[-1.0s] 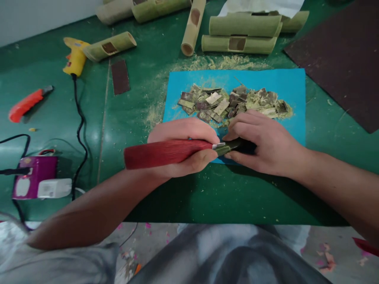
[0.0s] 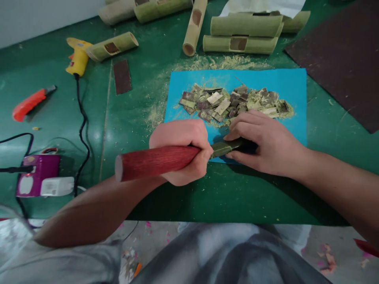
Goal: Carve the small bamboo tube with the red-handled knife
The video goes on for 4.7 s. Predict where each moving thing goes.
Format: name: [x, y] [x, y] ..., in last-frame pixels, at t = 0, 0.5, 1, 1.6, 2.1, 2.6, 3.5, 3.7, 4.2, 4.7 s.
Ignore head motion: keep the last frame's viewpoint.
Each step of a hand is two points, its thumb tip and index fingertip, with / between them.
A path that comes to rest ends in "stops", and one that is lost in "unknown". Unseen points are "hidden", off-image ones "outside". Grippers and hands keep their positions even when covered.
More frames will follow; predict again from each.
red-handled carving knife: [166, 160] [158, 158] [185, 150] [173, 163] [180, 152] [188, 152] [166, 171] [159, 168] [187, 131] [203, 83]
small dark green bamboo tube: [221, 148] [221, 148] [229, 147] [224, 149] [226, 148] [230, 147] [222, 147] [221, 148] [227, 148] [218, 150]
left hand: [222, 157]/[207, 163] [212, 151]/[205, 162] [231, 162]/[228, 153] [227, 156]/[219, 167] [227, 160]/[224, 153] [233, 162]/[228, 153] [214, 155]/[208, 167] [211, 152]/[206, 162] [237, 132]/[233, 138] [300, 90]/[283, 105]

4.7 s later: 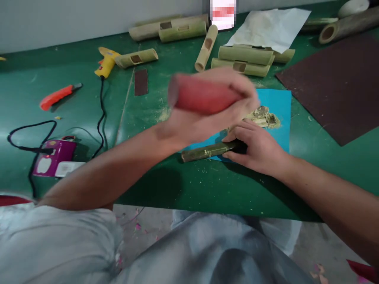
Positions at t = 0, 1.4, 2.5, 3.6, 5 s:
red-handled carving knife: [208, 95] [177, 160] [164, 158] [188, 158] [189, 150]
small dark green bamboo tube: [216, 150] [218, 150] [216, 150] [225, 148] [224, 149]
left hand: [267, 105]/[258, 114] [212, 155]/[213, 160] [203, 151]/[201, 157] [222, 161]/[222, 156] [222, 159]/[220, 151]

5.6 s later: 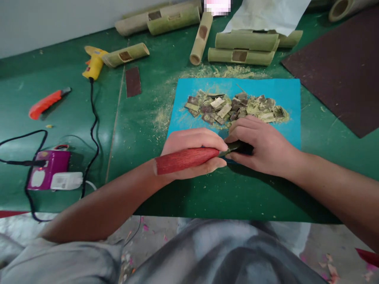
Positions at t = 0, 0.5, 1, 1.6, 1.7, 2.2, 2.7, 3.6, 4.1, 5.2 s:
red-handled carving knife: [191, 159] [192, 160] [169, 161] [189, 153] [190, 155] [177, 160] [164, 153] [165, 136] [165, 136] [170, 151]
small dark green bamboo tube: [230, 148] [232, 147] [220, 149] [225, 149] [226, 149] [222, 149] [220, 149] [221, 147] [221, 147] [219, 145]
left hand: [227, 165]/[227, 155] [224, 157]/[227, 158] [213, 152]/[208, 159] [223, 160]/[227, 154] [224, 160]/[227, 154] [217, 152]/[214, 161] [205, 145]/[205, 154] [200, 128]/[201, 142] [199, 132]/[203, 145] [210, 144]/[211, 142]
right hand: [228, 151]/[228, 149] [229, 151]/[228, 149] [227, 153]/[228, 148] [228, 152]/[228, 149] [228, 152]/[228, 149] [228, 153]/[229, 149] [228, 152]/[228, 147] [235, 148]/[232, 143] [235, 148]/[232, 144] [232, 145]/[225, 143]

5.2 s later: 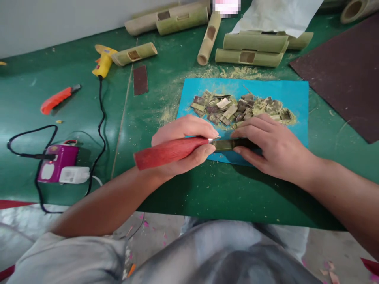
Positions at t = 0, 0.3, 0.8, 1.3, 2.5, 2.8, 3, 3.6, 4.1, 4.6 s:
red-handled carving knife: [177, 150] [186, 158] [194, 159] [193, 159] [170, 160] [177, 151] [187, 153] [191, 167] [190, 162] [194, 157]
small dark green bamboo tube: [224, 145] [225, 148] [231, 150] [231, 151] [222, 153] [225, 152] [230, 152] [234, 152] [231, 152] [230, 152]
left hand: [216, 145]/[217, 143] [222, 167]/[222, 152] [222, 170]/[228, 158] [223, 166]/[228, 157] [221, 156]/[210, 161] [225, 165]/[219, 150] [231, 174]/[226, 151] [230, 179]/[229, 163] [225, 171]/[228, 159] [228, 166]/[228, 157]
right hand: [237, 146]/[230, 143] [234, 151]/[229, 147] [234, 155]/[228, 151] [235, 155]/[230, 151] [232, 155]/[233, 152] stops

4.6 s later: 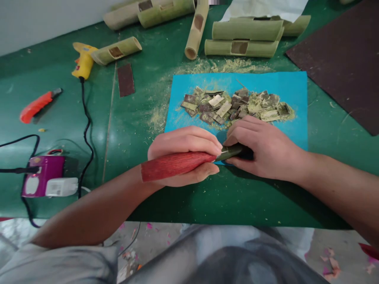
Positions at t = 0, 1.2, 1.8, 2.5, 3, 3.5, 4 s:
red-handled carving knife: [184, 163] [153, 175] [148, 169] [183, 162] [170, 166] [168, 162] [184, 158]
small dark green bamboo tube: [226, 152] [218, 154] [217, 154] [224, 153] [219, 153] [218, 154] [224, 153]
left hand: [223, 171]/[222, 161] [202, 161]/[197, 167] [193, 159]/[195, 159] [219, 183]/[221, 159] [212, 156]/[210, 163] [207, 165]/[205, 157] [223, 169]/[220, 157]

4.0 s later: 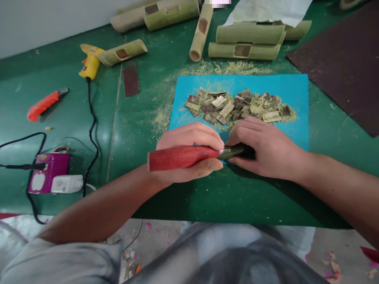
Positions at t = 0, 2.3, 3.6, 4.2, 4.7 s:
red-handled carving knife: [189, 156] [160, 153] [159, 165] [159, 166] [161, 169]
small dark green bamboo tube: [227, 152] [220, 154] stops
left hand: [227, 167]/[224, 156] [185, 147]/[196, 151] [196, 158]/[201, 157] [197, 159]/[198, 160] [203, 164]/[204, 162]

